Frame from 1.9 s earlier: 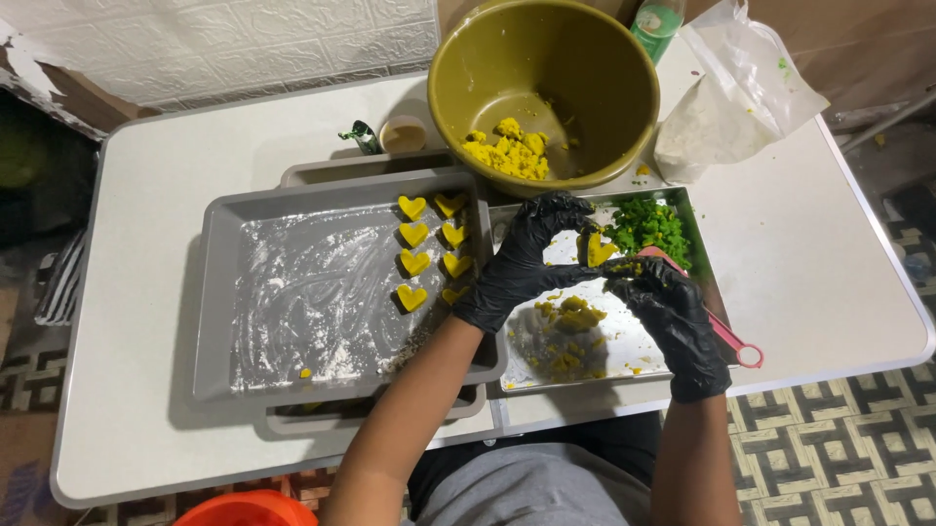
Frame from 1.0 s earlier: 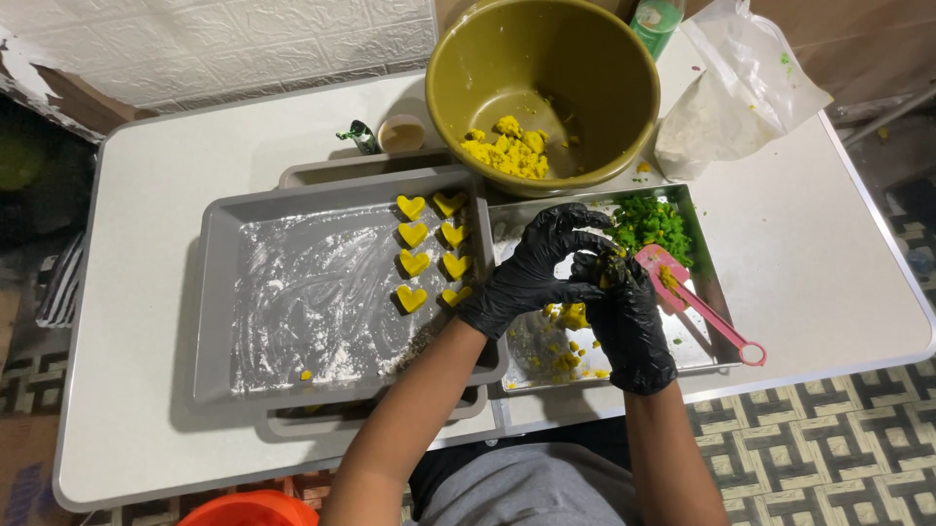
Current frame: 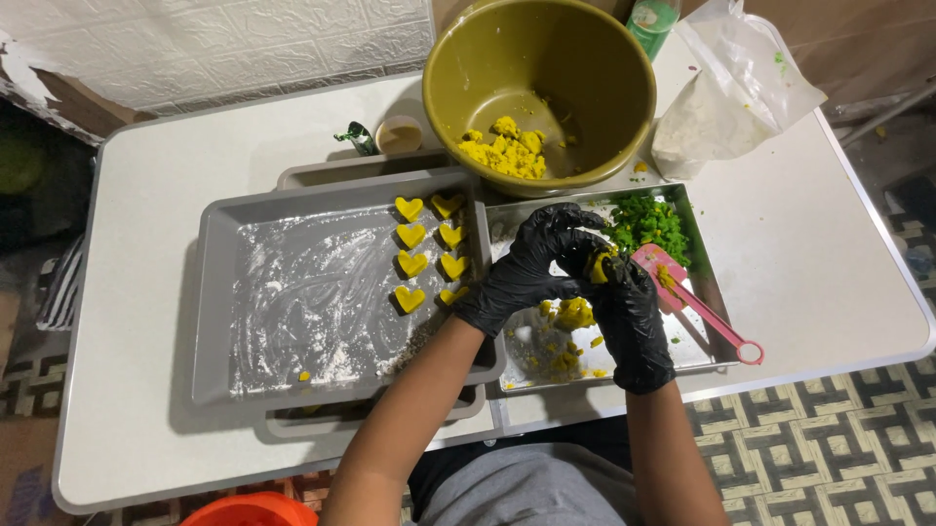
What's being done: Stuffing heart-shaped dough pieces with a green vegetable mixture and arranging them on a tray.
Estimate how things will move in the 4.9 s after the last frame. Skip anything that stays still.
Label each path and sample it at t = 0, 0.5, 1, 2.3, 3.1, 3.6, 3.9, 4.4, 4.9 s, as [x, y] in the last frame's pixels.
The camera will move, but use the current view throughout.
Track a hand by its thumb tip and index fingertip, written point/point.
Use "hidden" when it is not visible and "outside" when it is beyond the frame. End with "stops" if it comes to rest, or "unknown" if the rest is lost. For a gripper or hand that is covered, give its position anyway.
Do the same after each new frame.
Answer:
heart-shaped metal cutter: [601, 266] [605, 260] [605, 263] [593, 247] [604, 263] [597, 252] [584, 238] [582, 245] [588, 254]
yellow dough heart: [601, 267] [606, 260] [607, 263] [594, 247] [604, 264] [597, 252] [584, 238] [582, 246] [589, 254]
left hand: [601, 286]/[605, 233] [602, 282]/[603, 229] [604, 284]/[607, 235] [592, 271]/[587, 224] [599, 279]/[602, 234] [596, 269]/[595, 221] [589, 264]/[578, 209] [589, 276]/[580, 220] [598, 286]/[592, 227]
right hand: [611, 250]/[599, 241] [597, 258]/[599, 247] [586, 265]/[600, 245] [631, 265]/[644, 247] [636, 250]/[589, 244] [602, 269]/[590, 266] [622, 269]/[618, 261] [573, 277]/[611, 244] [579, 267]/[609, 255]

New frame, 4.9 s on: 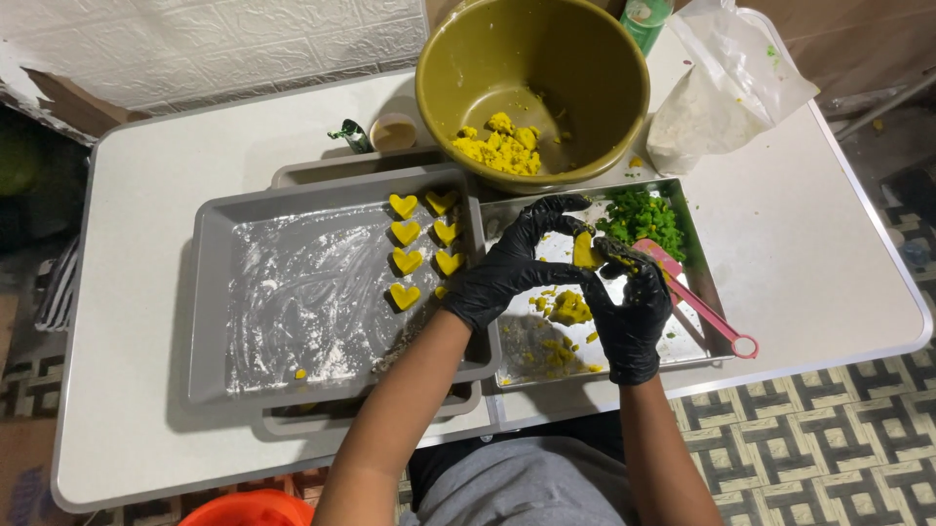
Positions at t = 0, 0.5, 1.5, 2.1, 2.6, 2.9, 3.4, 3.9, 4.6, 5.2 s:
heart-shaped metal cutter: [584, 250] [586, 249] [588, 260] [595, 269] [591, 255] [586, 264] [587, 262] [585, 269] [594, 271] [604, 271]
yellow dough heart: [585, 250] [586, 249] [589, 260] [597, 270] [592, 255] [588, 264] [588, 262] [586, 269] [595, 271] [605, 272]
left hand: [594, 283]/[588, 223] [590, 281]/[584, 227] [588, 282]/[593, 225] [599, 291]/[603, 245] [590, 281]/[591, 227] [591, 283]/[593, 239] [589, 283]/[593, 237] [586, 287]/[587, 218] [590, 286]/[593, 226] [599, 282]/[606, 238]
right hand: [575, 263]/[605, 251] [609, 263]/[623, 250] [601, 253]/[606, 242] [612, 246]/[599, 240] [607, 260]/[616, 249] [612, 263]/[616, 261] [627, 261]/[625, 244] [600, 267]/[601, 243] [625, 238]/[597, 238] [624, 246]/[576, 252]

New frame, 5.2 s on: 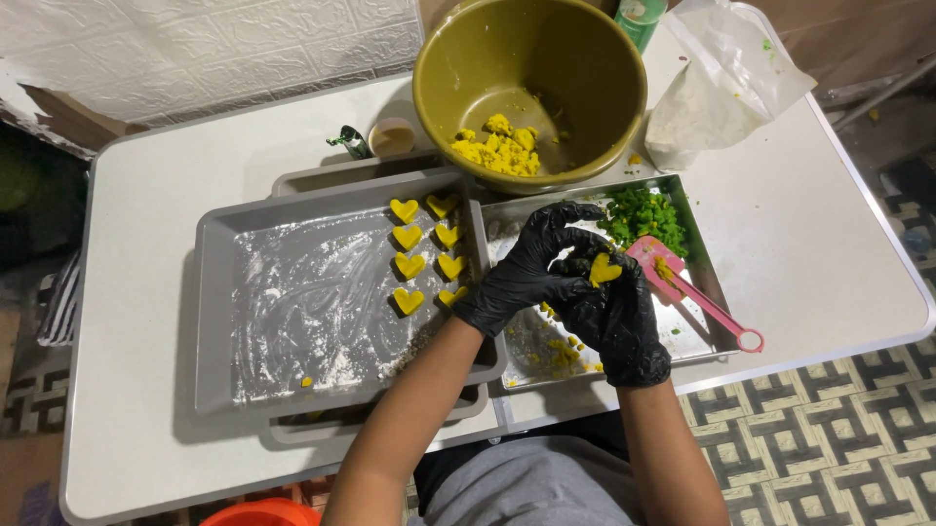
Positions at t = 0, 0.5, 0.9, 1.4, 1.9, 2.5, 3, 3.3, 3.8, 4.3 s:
heart-shaped metal cutter: [603, 269] [597, 255] [583, 244] [590, 250] [594, 255] stops
yellow dough heart: [604, 269] [597, 255] [585, 244] [591, 250] [596, 255] [598, 255] [593, 265] [596, 264] [599, 255] [599, 254]
left hand: [598, 280]/[604, 235] [593, 269]/[591, 225] [587, 268]/[575, 223] [592, 272]/[582, 230] [594, 280]/[589, 232] [595, 277]/[592, 227] [598, 282]/[599, 233] [598, 285]/[599, 235] [594, 271]/[594, 224] [591, 276]/[591, 233]
right hand: [622, 242]/[575, 250] [609, 250]/[593, 250] [615, 268]/[626, 251] [615, 264]/[630, 249] [602, 251]/[605, 242] [603, 251]/[597, 236] [575, 260]/[588, 242] [602, 263]/[605, 254] [571, 271]/[589, 232] [590, 250]/[602, 235]

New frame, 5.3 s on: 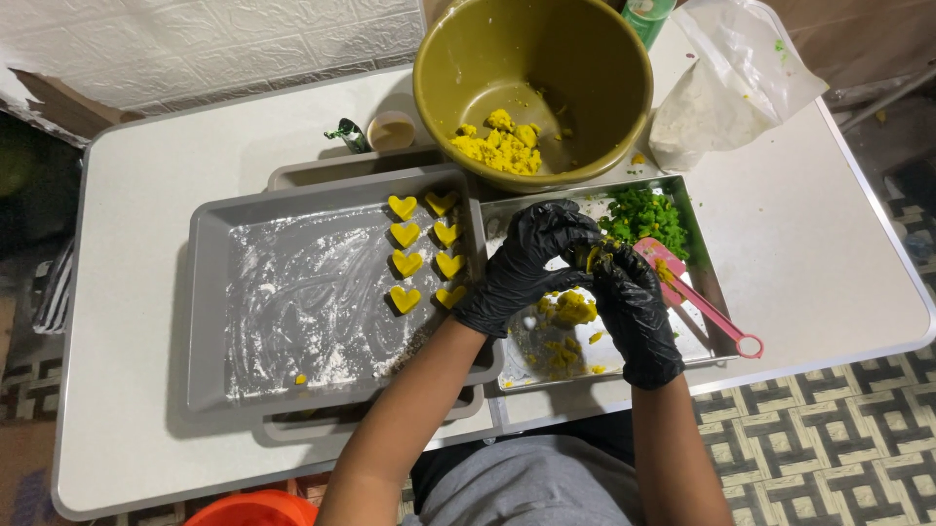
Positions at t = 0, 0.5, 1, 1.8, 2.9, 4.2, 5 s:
heart-shaped metal cutter: [594, 257] [583, 257] [585, 239] [286, 205] [338, 215] [339, 215] [350, 215]
yellow dough heart: [597, 257] [588, 257] [615, 243] [600, 248] [397, 337] stops
lump of yellow dough: [572, 308] [572, 308] [572, 308] [572, 308] [572, 308] [616, 287] [604, 276]
left hand: [595, 276]/[596, 235] [597, 275]/[599, 232] [586, 267]/[579, 214] [319, 215]/[279, 197] [361, 223]/[326, 209] [358, 225]/[326, 211] [369, 226]/[335, 209]
right hand: [606, 262]/[608, 241] [603, 246]/[599, 239] [609, 249]/[614, 234] [592, 261]/[606, 237] [431, 299]/[436, 265] [635, 267]/[596, 254] [610, 269]/[605, 257]

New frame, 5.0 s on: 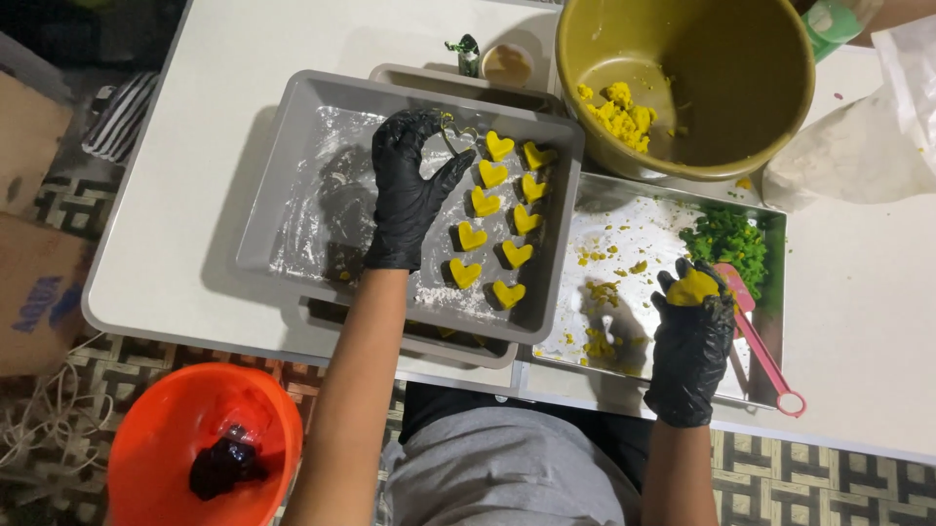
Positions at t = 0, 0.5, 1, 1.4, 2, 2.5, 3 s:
lump of yellow dough: [692, 289] [739, 342] [738, 328] [735, 304] [708, 292] [693, 257] [700, 248]
right hand: [702, 283]/[697, 270] [777, 327]/[751, 336] [778, 327]/[740, 287] [785, 284]/[750, 291] [746, 270]/[725, 276] [719, 248]/[689, 229] [741, 238]/[712, 228]

